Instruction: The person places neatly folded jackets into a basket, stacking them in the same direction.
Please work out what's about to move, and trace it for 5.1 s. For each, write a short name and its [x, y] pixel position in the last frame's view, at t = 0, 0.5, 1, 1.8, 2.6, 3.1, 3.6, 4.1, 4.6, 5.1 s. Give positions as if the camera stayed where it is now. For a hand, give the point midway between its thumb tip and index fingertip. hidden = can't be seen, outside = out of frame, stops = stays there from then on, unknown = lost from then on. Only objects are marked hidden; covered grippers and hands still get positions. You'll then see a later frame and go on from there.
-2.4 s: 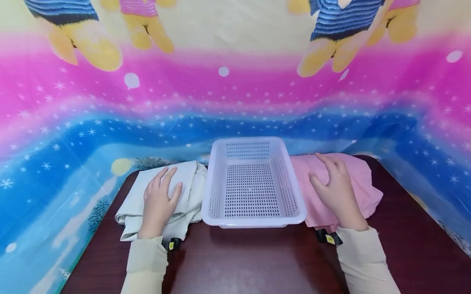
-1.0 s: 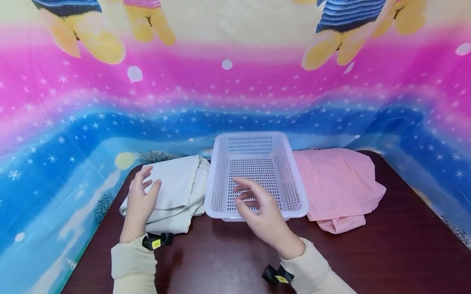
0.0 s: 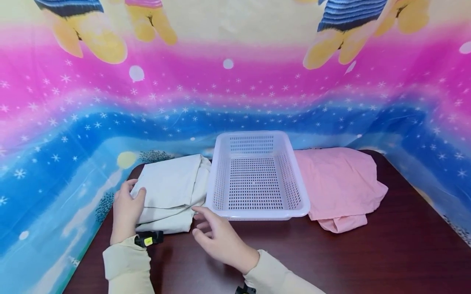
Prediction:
right hand: [194, 220] [189, 217] [191, 207] [189, 192] [189, 189] [187, 190] [190, 192] [189, 194] [187, 193] [183, 189]

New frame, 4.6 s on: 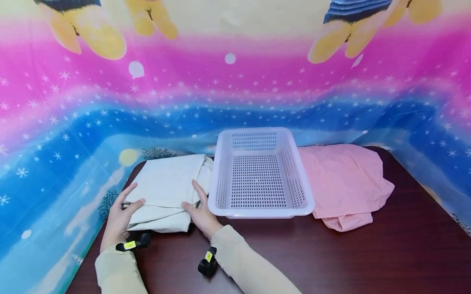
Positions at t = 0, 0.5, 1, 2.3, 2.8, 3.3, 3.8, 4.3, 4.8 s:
folded off-white jacket: [168, 191] [163, 189] [158, 186] [174, 167] [191, 161] [209, 158] [226, 157] [242, 156] [253, 161]
left hand: [140, 191] [133, 187] [125, 185] [134, 170] [153, 164] [174, 163] [193, 163] [211, 161] [224, 163]
right hand: [189, 191] [185, 188] [181, 185] [196, 167] [215, 162] [235, 158] [253, 156] [270, 155] [279, 157]

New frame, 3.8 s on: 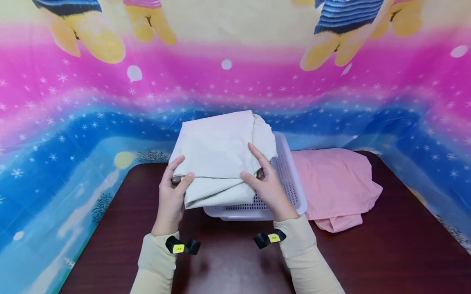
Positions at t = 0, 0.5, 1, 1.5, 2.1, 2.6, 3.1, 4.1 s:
folded off-white jacket: [222, 158] [237, 158] [247, 163] [251, 167] [251, 171] stops
left hand: [189, 165] [207, 163] [219, 165] [225, 170] [231, 177] [234, 182] [234, 186] [238, 189]
right hand: [248, 158] [264, 157] [273, 160] [275, 163] [274, 168] [270, 175] [267, 178] [277, 177]

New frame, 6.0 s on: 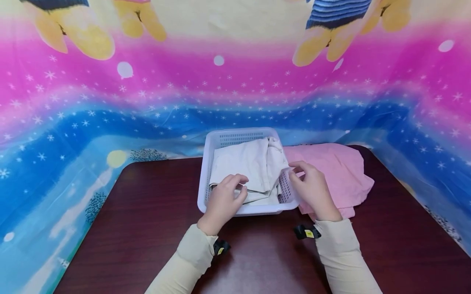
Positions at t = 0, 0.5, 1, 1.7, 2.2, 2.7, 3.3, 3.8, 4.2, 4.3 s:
folded pink jacket: [329, 180] [329, 180] [329, 180] [329, 180] [329, 180] [329, 180] [326, 183] [326, 183] [327, 190] [327, 190]
left hand: [249, 185] [263, 187] [289, 197] [321, 209] [325, 207] [310, 193] [304, 190] [304, 193] [309, 200] [310, 200]
right hand: [293, 168] [307, 169] [323, 170] [340, 170] [344, 171] [349, 170] [353, 167] [349, 169] [347, 173] [346, 174]

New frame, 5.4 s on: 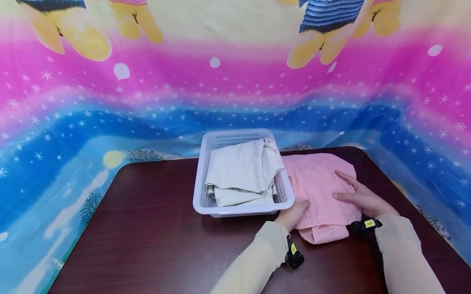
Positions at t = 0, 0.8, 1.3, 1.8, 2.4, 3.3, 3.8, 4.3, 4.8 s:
folded pink jacket: [321, 196] [321, 197] [325, 198] [331, 197] [335, 190] [328, 174] [316, 167] [301, 163] [286, 155]
left hand: [302, 191] [302, 191] [308, 190] [320, 188] [325, 180] [314, 164] [299, 157] [283, 150] [266, 142]
right hand: [338, 183] [336, 185] [341, 186] [351, 185] [360, 177] [357, 163] [343, 155] [329, 148] [313, 139]

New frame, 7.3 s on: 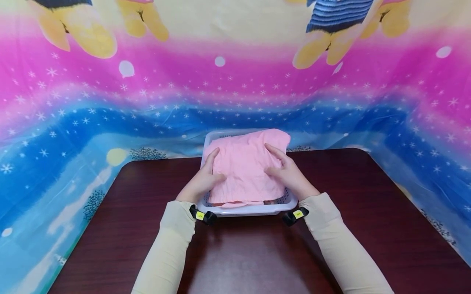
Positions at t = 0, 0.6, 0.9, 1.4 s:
right hand: [268, 156] [271, 156] [280, 153] unknown

